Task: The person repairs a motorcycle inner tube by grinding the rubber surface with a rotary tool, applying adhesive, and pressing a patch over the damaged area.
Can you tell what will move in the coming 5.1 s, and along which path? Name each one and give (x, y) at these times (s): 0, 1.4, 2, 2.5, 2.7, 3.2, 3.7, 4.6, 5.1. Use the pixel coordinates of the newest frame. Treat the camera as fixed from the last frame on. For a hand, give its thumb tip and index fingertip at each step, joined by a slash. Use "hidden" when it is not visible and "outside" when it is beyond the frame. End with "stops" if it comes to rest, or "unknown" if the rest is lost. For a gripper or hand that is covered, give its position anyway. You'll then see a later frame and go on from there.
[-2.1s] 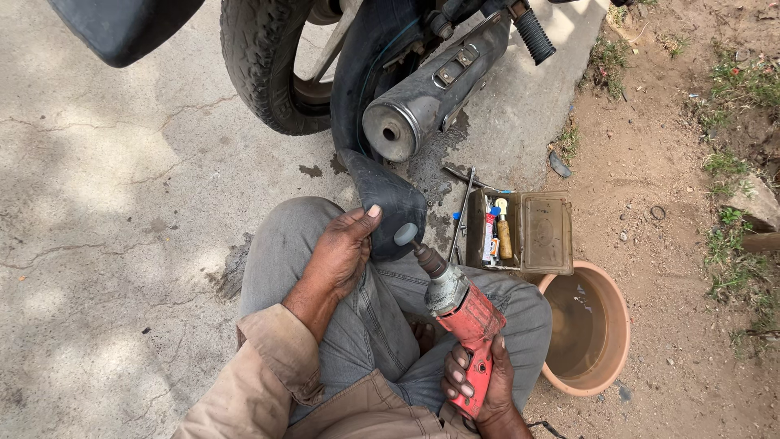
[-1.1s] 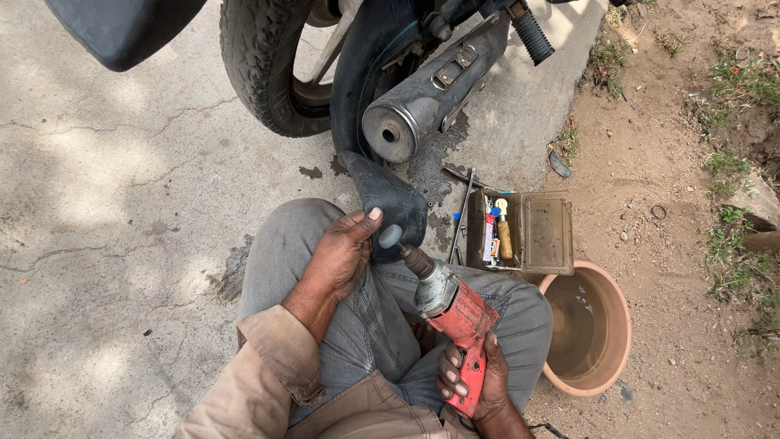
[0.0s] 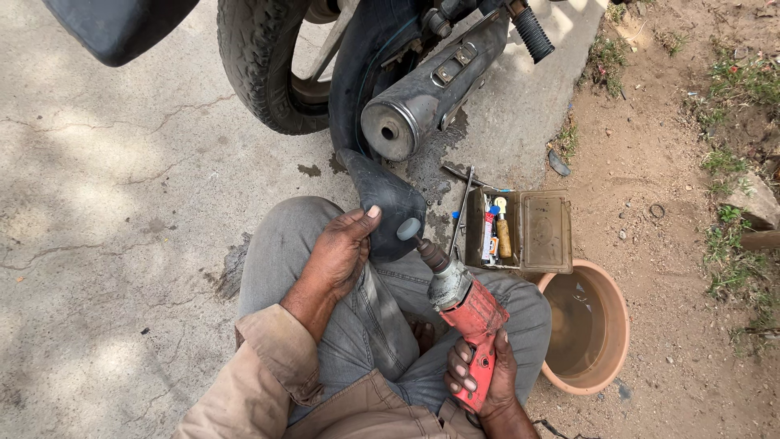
left hand: (375, 209)/(376, 227) (375, 207)/(387, 219) (373, 210)/(380, 225) (378, 210)/(384, 228) (379, 210)/(382, 230) (379, 212)/(383, 231) (376, 210)/(381, 229) (379, 210)/(390, 224) (372, 207)/(391, 215)

